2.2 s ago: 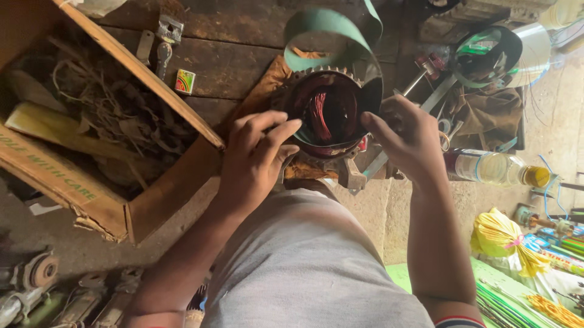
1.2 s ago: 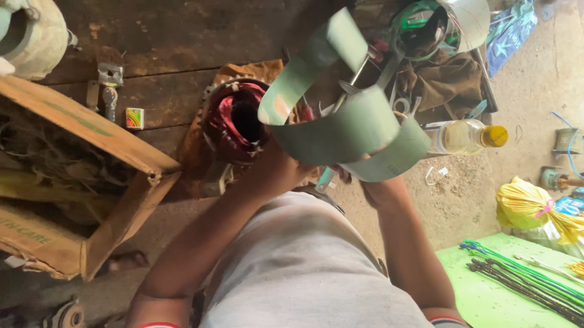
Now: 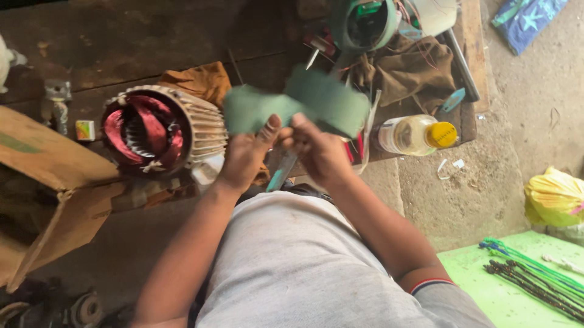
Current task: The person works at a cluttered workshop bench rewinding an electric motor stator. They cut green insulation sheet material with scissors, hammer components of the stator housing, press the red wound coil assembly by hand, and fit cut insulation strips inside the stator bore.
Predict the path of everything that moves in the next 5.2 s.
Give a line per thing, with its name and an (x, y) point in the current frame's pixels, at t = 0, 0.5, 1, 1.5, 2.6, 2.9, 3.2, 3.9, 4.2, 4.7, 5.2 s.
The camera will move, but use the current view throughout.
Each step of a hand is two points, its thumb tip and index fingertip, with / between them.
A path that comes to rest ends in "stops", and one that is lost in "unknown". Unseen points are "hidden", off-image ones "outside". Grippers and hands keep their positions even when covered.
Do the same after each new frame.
long curled green insulation strip: (310, 102) (293, 76) (305, 42) (336, 51) (282, 86) (275, 86) (212, 111) stops
short green insulation piece: hidden hidden hidden hidden (258, 137) (240, 145) (248, 149) (254, 165) (249, 168) (267, 174) (271, 147)
large brass-handled scissors: hidden (332, 117) (324, 149) (325, 125) (324, 126) (324, 145) (332, 122) (309, 153) (310, 157) (308, 155) (318, 122)
left hand: (267, 115)/(267, 120) (265, 84)/(281, 101) (277, 55)/(294, 71) (295, 63)/(316, 68) (260, 100)/(271, 103) (258, 126)/(263, 127) (265, 137)/(269, 142) (273, 154)/(280, 150) (272, 152)/(276, 151) (287, 162)/(296, 165) (262, 106)/(274, 108)
right hand: (301, 121)/(292, 127) (340, 134)/(342, 122) (329, 178)/(319, 178) (325, 145)/(314, 157) (330, 144)/(324, 160) (334, 174)/(320, 174) (333, 172)/(322, 157) (319, 208)/(328, 178) (321, 209)/(333, 181) (319, 203)/(332, 180) (301, 170)/(299, 157)

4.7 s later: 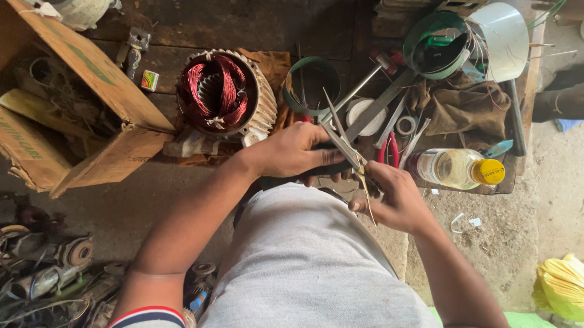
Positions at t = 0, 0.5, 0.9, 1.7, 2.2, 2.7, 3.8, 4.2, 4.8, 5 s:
short green insulation piece: (319, 160) (330, 136) (334, 120) (333, 104) (320, 49) (348, 89) (356, 129) (344, 131) (344, 131) (344, 135)
large brass-handled scissors: (354, 158) (373, 129) (372, 130) (375, 124) (344, 152) (358, 141) (378, 129) (385, 142) (380, 143) (373, 139)
left hand: (344, 153)/(346, 161) (336, 96)/(344, 102) (331, 90)/(345, 96) (328, 96)/(327, 95) (311, 40)/(304, 35) (336, 75)/(328, 66) (353, 116)/(345, 107) (346, 118)/(334, 127) (346, 117)/(353, 103) (347, 121)/(352, 106)
right hand: (352, 205)/(369, 188) (344, 170)/(344, 157) (341, 168)/(343, 162) (340, 159)/(346, 152) (332, 201)/(330, 185) (344, 183)/(336, 174) (360, 163)/(352, 157) (375, 180)/(367, 166) (374, 185)/(367, 179) (367, 181)/(357, 172)

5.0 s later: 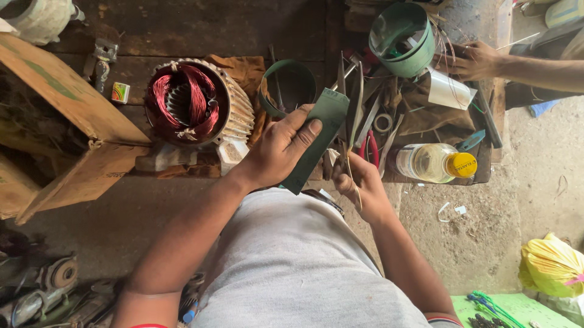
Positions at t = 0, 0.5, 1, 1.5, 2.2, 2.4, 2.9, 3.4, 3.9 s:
short green insulation piece: (317, 140) (316, 150) (294, 146) (295, 160) (276, 167) (274, 168) (286, 187) (237, 144) (149, 71)
large brass-handled scissors: (348, 141) (361, 122) (340, 133) (327, 155) (337, 159) (340, 159) (352, 124) hidden hidden
left hand: (317, 126)/(323, 110) (320, 162)/(325, 157) (295, 115)/(296, 118) (299, 130)/(305, 127) (302, 142)/(310, 134) (299, 142)/(306, 135) (293, 188)/(298, 180) (233, 172)/(234, 170) (149, 80)/(132, 55)
right hand: (343, 184)/(336, 175) (339, 164)/(336, 158) (320, 180)/(320, 162) (310, 199)/(318, 164) (337, 205)/(350, 198) (335, 195)/(343, 191) (354, 145)/(361, 144) (265, 128)/(260, 109) (175, 60)/(159, 53)

